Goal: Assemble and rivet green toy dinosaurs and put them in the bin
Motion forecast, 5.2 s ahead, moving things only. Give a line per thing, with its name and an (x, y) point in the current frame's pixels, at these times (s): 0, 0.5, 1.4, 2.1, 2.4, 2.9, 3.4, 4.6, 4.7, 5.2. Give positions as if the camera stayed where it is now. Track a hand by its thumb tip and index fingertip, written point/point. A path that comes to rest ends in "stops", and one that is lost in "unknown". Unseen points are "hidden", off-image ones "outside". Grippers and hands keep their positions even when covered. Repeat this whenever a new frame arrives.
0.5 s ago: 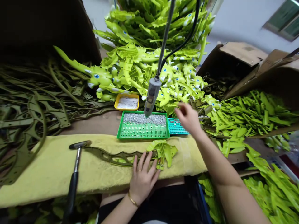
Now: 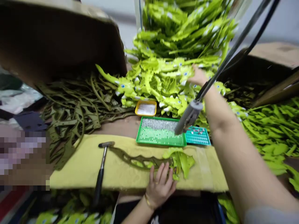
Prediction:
long olive plastic limb: (138, 161) (138, 161) (138, 161) (138, 155) (140, 155) (120, 154) (121, 176) (142, 157) (147, 158) (147, 158)
green dinosaur head shell with blue eye: (189, 73) (277, 147) (178, 158) (178, 158) (179, 161) (160, 159) (178, 166) (183, 168) (187, 167) (190, 167)
long olive plastic limb: hidden hidden hidden hidden hidden hidden hidden hidden (232, 91) (275, 79)
left hand: (175, 177)/(174, 169) (174, 180)/(175, 170) (144, 178)/(142, 175) (151, 158)/(149, 160) (144, 155)/(143, 156) (161, 183)/(152, 171) (150, 175)/(155, 163) (147, 172)/(159, 165) (166, 169)/(176, 158) (187, 169)/(189, 156)
right hand: (187, 75)/(194, 70) (270, 152)/(277, 135) (186, 169)/(181, 150) (188, 167)/(186, 149) (199, 157)/(196, 164) (180, 161)/(177, 167) (185, 198)/(181, 178) (247, 99)/(243, 101) (236, 93)/(236, 92) outside

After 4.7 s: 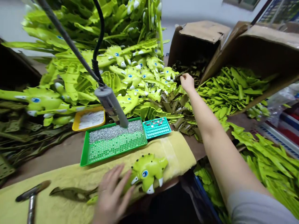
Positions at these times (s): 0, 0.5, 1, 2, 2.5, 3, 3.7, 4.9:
long olive plastic limb: (84, 194) (84, 194) outside (73, 218) (61, 212) (52, 219) (64, 220) (89, 189)
green dinosaur head shell with blue eye: (147, 172) (151, 170) (148, 169) (149, 170) (145, 163) (144, 161) (147, 168) (135, 157)
long olive plastic limb: (179, 76) (201, 58) (208, 143) (206, 134) (183, 120) (176, 118) (189, 128) (174, 125)
short olive handle cover: hidden hidden hidden hidden (183, 102) (199, 104) (164, 161) hidden
left hand: (125, 186)/(128, 172) (150, 172)/(148, 159) (154, 176)/(146, 161) (156, 181)/(149, 160) (150, 170)/(149, 155) (150, 166)/(149, 152) (155, 178)/(153, 157) (166, 146)/(162, 145)
right hand: (181, 78)/(183, 76) (221, 44)/(217, 44) (232, 121)/(233, 103) (162, 174)/(162, 158) (171, 110)/(172, 106) (197, 107)/(199, 104) (152, 171)/(153, 155) unknown

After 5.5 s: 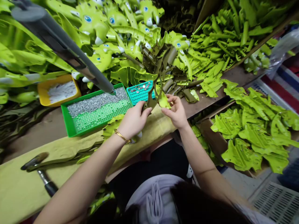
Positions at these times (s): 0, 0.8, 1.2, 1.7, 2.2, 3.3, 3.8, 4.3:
long olive plastic limb: (72, 159) (80, 162) (73, 164) (65, 161) (70, 153) (74, 151) (75, 154) (61, 166)
green dinosaur head shell with blue eye: (115, 128) (120, 135) (116, 137) (113, 134) (110, 135) (105, 139) (104, 142) (109, 148)
long olive plastic limb: (155, 89) (164, 91) (163, 91) (162, 85) (159, 99) (154, 106) stops
narrow green tail shell: (163, 98) (164, 103) (160, 102) (159, 96) (156, 107) (151, 113) stops
left hand: (151, 108)/(148, 106) (155, 115)/(153, 99) (153, 117)/(152, 101) (150, 117)/(147, 102) (149, 122)/(148, 115) (145, 124)/(143, 118) (143, 126)/(141, 120) (146, 128)/(144, 123)
right hand: (165, 105)/(172, 100) (170, 98)/(158, 98) (163, 101)/(156, 98) (152, 109)/(153, 106) (199, 64)/(194, 60) (209, 62)/(209, 64) (215, 72)/(210, 70) (198, 55)/(207, 38)

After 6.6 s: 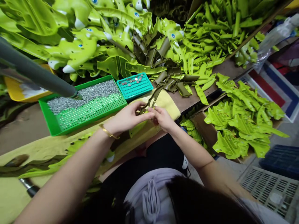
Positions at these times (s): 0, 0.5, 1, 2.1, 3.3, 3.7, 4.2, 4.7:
gray electric screwdriver: (33, 73) (33, 73) hidden (68, 96) (99, 68) (66, 114) (99, 63) (31, 158)
long olive plastic limb: (40, 164) (38, 167) (23, 165) (6, 167) stops
green dinosaur head shell with blue eye: (89, 146) (80, 153) (76, 151) (64, 153) stops
long olive plastic limb: (154, 96) (144, 110) (135, 118) (126, 118) stops
narrow green tail shell: (144, 111) (141, 122) (138, 123) (129, 124) stops
left hand: (154, 116)/(149, 110) (144, 130)/(136, 114) (125, 140)/(122, 131) (118, 137)/(118, 127) (108, 139)/(110, 132) stops

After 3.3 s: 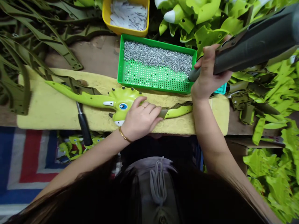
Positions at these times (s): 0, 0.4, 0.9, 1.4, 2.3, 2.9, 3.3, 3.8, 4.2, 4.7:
gray electric screwdriver: (245, 50) (246, 105) (246, 43) hidden (222, 39) (234, 98) (236, 38) (181, 33) hidden hidden
left hand: (161, 117)/(162, 109) (161, 117)/(161, 111) (162, 117)/(161, 110) (162, 117)/(161, 111) (161, 117)/(161, 110) (162, 117)/(161, 110) (161, 118)/(161, 111) (114, 118)/(112, 114) (112, 117)/(109, 115) (112, 118)/(109, 117)
right hand: (213, 49)/(212, 45) (238, 80)/(261, 54) (210, 49)/(214, 43) (209, 133)/(227, 106) (184, 48)/(192, 39) (186, 106)/(206, 80) (175, 63)/(194, 31) (144, 51)/(152, 40) unknown

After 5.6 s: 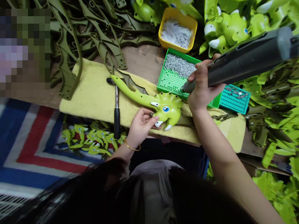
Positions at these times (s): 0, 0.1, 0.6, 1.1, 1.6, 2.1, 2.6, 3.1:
gray electric screwdriver: (238, 61) (235, 64) (244, 93) (240, 53) (228, 57) (214, 145) (224, 81) (228, 54)
left hand: (161, 118)/(152, 115) (160, 117)/(152, 115) (161, 117)/(152, 115) (160, 117)/(153, 115) (160, 117)/(152, 115) (162, 128)/(153, 115) stops
right hand: (199, 69)/(202, 68) (203, 67)/(210, 59) (206, 100)/(226, 81) (209, 58)/(215, 51) (193, 65)/(208, 47) unknown

